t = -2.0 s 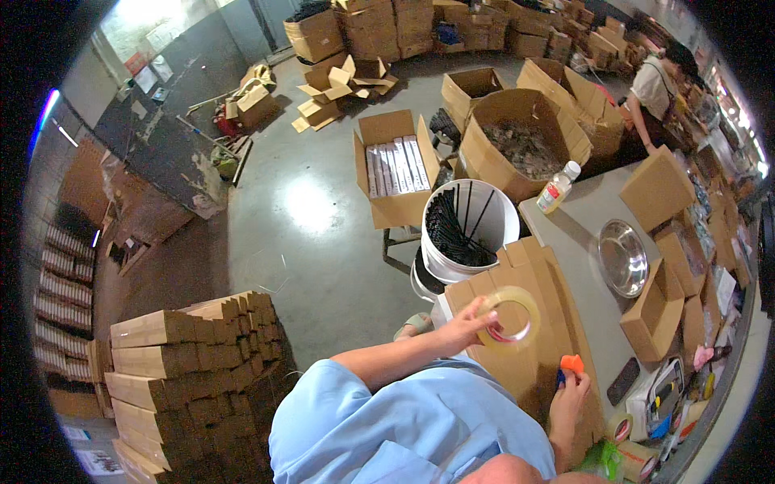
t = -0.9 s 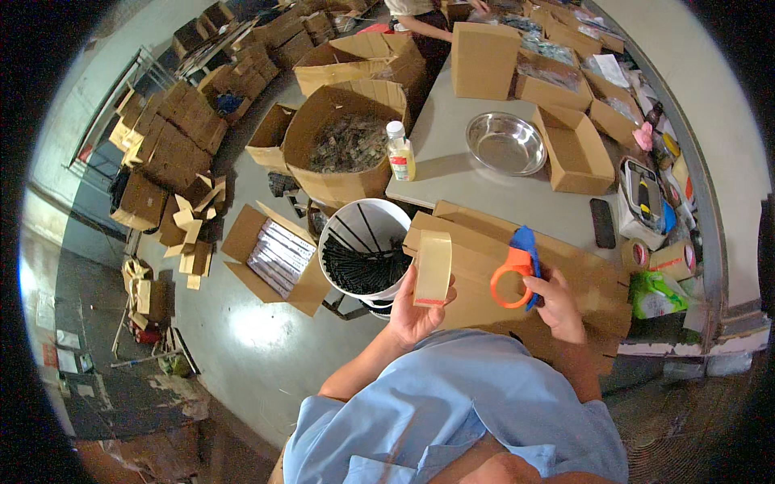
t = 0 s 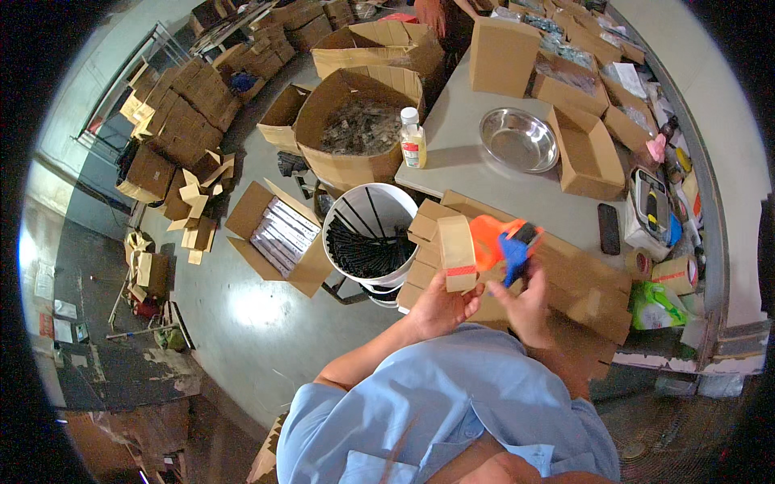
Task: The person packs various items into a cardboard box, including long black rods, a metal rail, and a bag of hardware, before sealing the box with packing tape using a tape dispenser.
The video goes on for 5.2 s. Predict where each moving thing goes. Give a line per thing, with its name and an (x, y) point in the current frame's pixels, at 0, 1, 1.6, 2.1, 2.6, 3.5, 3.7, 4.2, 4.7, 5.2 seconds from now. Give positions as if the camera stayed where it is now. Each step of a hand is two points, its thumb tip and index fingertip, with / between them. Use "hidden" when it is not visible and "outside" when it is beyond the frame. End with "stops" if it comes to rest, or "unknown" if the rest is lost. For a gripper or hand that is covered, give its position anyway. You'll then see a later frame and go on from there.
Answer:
clear packing tape roll: (458, 253) (484, 265) (487, 274) (490, 285) (503, 280) (526, 261) (523, 258) (525, 254) (517, 278) (532, 258)
orange and blue tape dispenser: (504, 246) (521, 290) (493, 295) (495, 304) (497, 296) (509, 280) (506, 283) (526, 284) (525, 307) (523, 291)
left hand: (449, 266)/(476, 269) (468, 261)/(470, 235) (473, 271)/(470, 259) (473, 275)/(471, 273) (469, 275)/(471, 257) (477, 252)/(480, 219) (492, 255)/(504, 237) (489, 269)/(486, 269) (478, 293)/(481, 291) (497, 273)/(492, 273)
right hand: (488, 286)/(514, 256) (482, 315)/(503, 273) (496, 313)/(506, 293) (499, 324)/(503, 299) (497, 324)/(505, 306) (518, 301)/(501, 301) (515, 307)/(498, 311) (513, 323)/(520, 300) (511, 342)/(529, 307) (506, 315)/(507, 307)

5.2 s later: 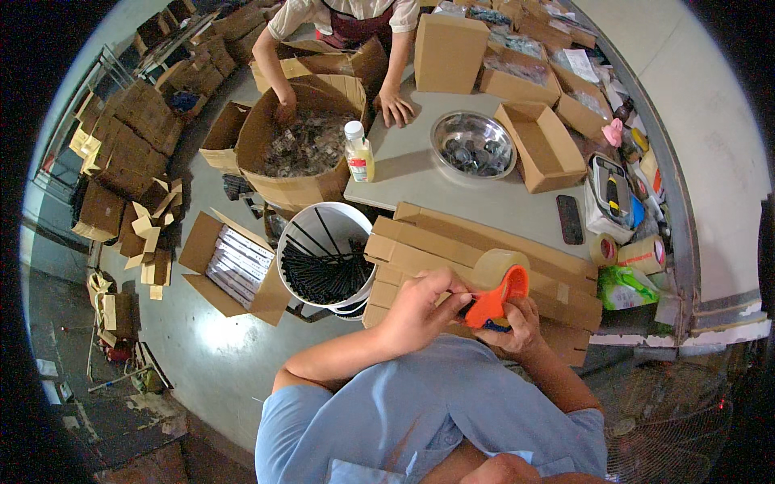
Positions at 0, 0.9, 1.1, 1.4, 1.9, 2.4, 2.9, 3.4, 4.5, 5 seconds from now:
clear packing tape roll: (499, 273) (504, 266) (504, 267) (501, 277) (501, 277) (501, 277) (503, 266) (434, 262) (455, 264) (462, 263)
orange and blue tape dispenser: (493, 305) (488, 274) (485, 272) (481, 280) (481, 280) (481, 280) (485, 276) (432, 245) (439, 256) (431, 252)
left hand: (466, 299)/(460, 299) (385, 273)/(362, 256) (401, 253)/(362, 249) (417, 250)/(375, 244) (415, 246)/(389, 243) (413, 248)/(395, 252) (413, 243)/(406, 241) (420, 244)/(421, 223) (386, 237)/(389, 244) (413, 243)/(400, 235)
right hand: (477, 329)/(478, 324) (486, 301)/(474, 293) (487, 305)/(474, 283) (456, 244)/(450, 214) (406, 243)/(388, 229) (396, 236)/(404, 231) (496, 298)/(493, 282) (457, 271)/(453, 235) (464, 270)/(448, 246) (452, 265)/(437, 246)

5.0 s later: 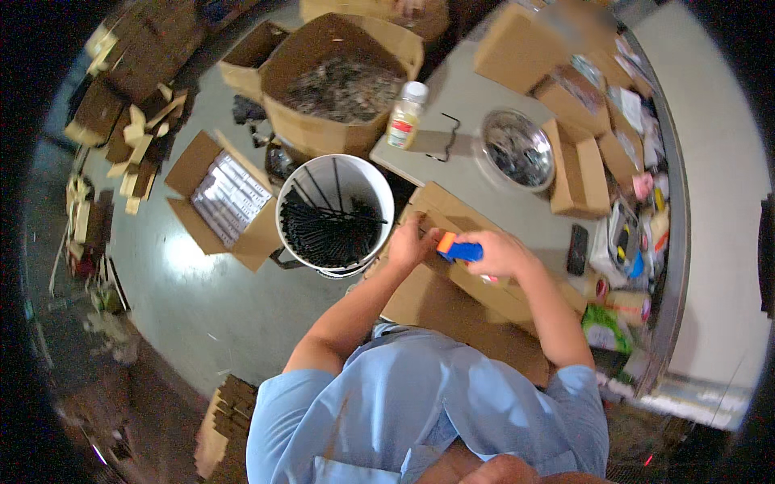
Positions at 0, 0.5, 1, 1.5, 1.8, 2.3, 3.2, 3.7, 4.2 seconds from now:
clear packing tape roll: (487, 269) (567, 331) (542, 338) (542, 338) (542, 338) (537, 337) hidden hidden (565, 242)
orange and blue tape dispenser: (461, 249) (556, 323) (531, 333) (531, 333) (531, 333) (526, 332) (558, 336) (587, 280) (556, 242)
long folded cardboard box: (478, 276) (496, 287) (484, 312) (486, 312) (469, 307) (479, 312) (491, 325) (471, 305) (457, 301)
left hand: (432, 227)/(420, 213) (443, 251)/(449, 216) (451, 292)/(463, 272) (531, 334)/(541, 322) (519, 326)/(527, 310) (527, 331)/(525, 325) (528, 353)/(530, 338) (530, 358)/(539, 333) (357, 256)/(344, 228)
right hand: (474, 267)/(462, 241) (554, 342)/(548, 316) (542, 352)/(560, 355) (512, 328)/(529, 335) (505, 331)/(512, 335) (521, 338)/(518, 325) (554, 332)/(559, 335) (577, 288)/(588, 289) (535, 303)/(543, 299)

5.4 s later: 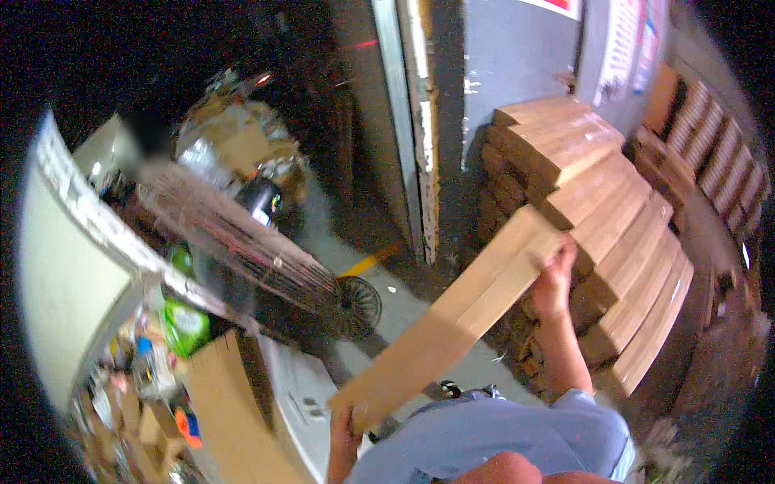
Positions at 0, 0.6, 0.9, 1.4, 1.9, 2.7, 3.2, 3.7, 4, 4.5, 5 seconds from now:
long folded cardboard box: (454, 321) (536, 268) hidden hidden hidden hidden hidden hidden hidden hidden hidden
flat die-cut cardboard sheet: (236, 411) (236, 411) (251, 430) (262, 426) (269, 428) (258, 432) (256, 443) (265, 446) (268, 443) (277, 431) (266, 451)
left hand: (347, 387)/(352, 377) (468, 338)/(462, 320) (309, 447)/(301, 450) outside (256, 481)/outside (249, 472)/(229, 479) (246, 466)/(232, 471) outside outside outside outside
right hand: (542, 256)/(555, 235) (555, 207)/(566, 188) (396, 331)/(389, 324) (239, 361)/(231, 354) (225, 369)/(203, 363) (215, 399)/(195, 407) (216, 400)/(203, 399) (203, 413)/(186, 416) (205, 409)/(185, 414) (209, 389)/(193, 399) (214, 411)/(192, 415)

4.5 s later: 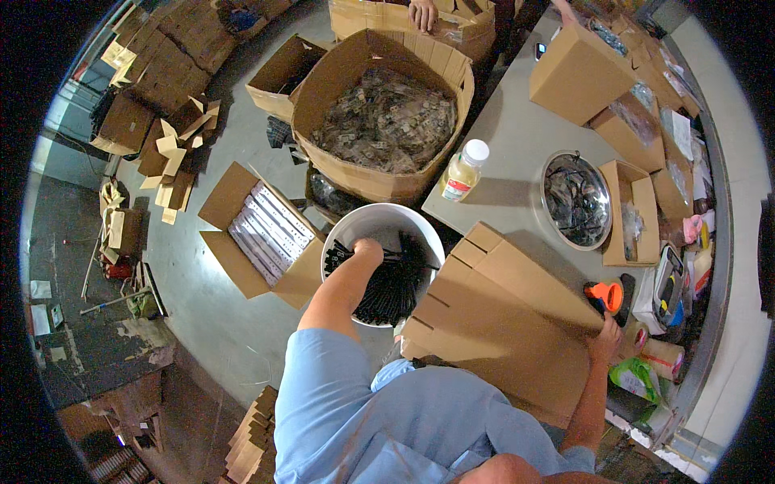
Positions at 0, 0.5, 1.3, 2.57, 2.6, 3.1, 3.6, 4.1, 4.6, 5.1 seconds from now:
flat die-cut cardboard sheet: (506, 315) (508, 310) (522, 329) stops
bundle of long black rods: hidden (375, 263) (415, 342) (522, 315) (521, 314) (534, 328) (534, 326) (539, 331) stops
white metal rail: hidden hidden hidden (286, 215) (285, 215) (281, 224) (521, 311) stops
steel bowl: (576, 200) (576, 200) (576, 200) (576, 200) (576, 200) (576, 200) (576, 200) (576, 200) (566, 222) (560, 222)
plastic bag of black hardware: hidden hidden hidden hidden hidden hidden hidden hidden (585, 238) (598, 263)
left hand: (377, 258)/(372, 253) (374, 273)/(372, 270) (376, 391)/(365, 384) (303, 247)/(292, 244) (301, 249)/(290, 246) (287, 236)/(296, 243) (464, 297)/(479, 285) (472, 291)/(488, 269) (523, 239)/(527, 223) (527, 224)/(529, 206)
right hand: (592, 337)/(607, 314) (578, 340)/(603, 314) (526, 359)/(543, 345) (511, 315)/(536, 307) (509, 314)/(535, 305) (447, 290)/(464, 266) (544, 352)/(576, 344) (563, 291)/(576, 281) (560, 264)/(564, 253) (587, 281)/(599, 268)

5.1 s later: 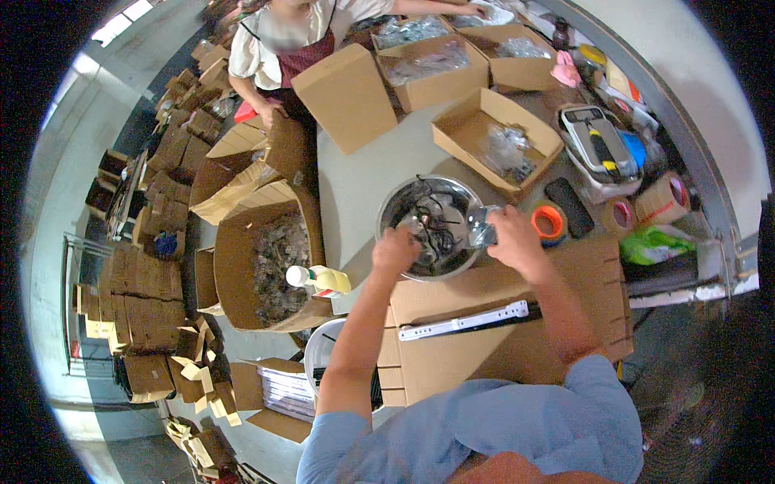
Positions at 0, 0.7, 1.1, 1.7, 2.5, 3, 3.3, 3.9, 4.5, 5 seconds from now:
plastic bag of black hardware: (412, 226) (508, 334) (544, 328) (544, 328) (544, 328) (544, 328) (544, 328) (544, 328) (571, 309) (560, 306)
plastic bag of black hardware: (483, 226) (543, 314) (571, 308) stops
small bag of dark parts: hidden hidden hidden (447, 226) (481, 234) (603, 317) (595, 316) (595, 316) (602, 316) (600, 308)
bunch of black wire hooks: (432, 218) (432, 218) (432, 218) (427, 211) (393, 232) (456, 331) (438, 366) (418, 346) hidden hidden
clear bag of metal fittings: hidden hidden hidden hidden (425, 235) (425, 235) (430, 243) (488, 290) (510, 366) (510, 366)
left hand: (419, 248)/(411, 234) (493, 346)/(491, 337) (468, 273)/(459, 260) (431, 230)/(417, 222) (397, 234)/(393, 233) (464, 345)/(463, 313) (449, 363)/(451, 362) (434, 353)/(435, 345) (559, 317)/(557, 302) (556, 340)/(562, 307)
right hand: (497, 244)/(497, 224) (530, 346)/(548, 326) (579, 302)/(580, 290) (479, 248)/(479, 234) (478, 250)/(487, 218) (567, 295)/(569, 275) (454, 249)/(443, 237) (510, 303)/(509, 292) (589, 324)/(601, 313) (600, 300)/(601, 289)

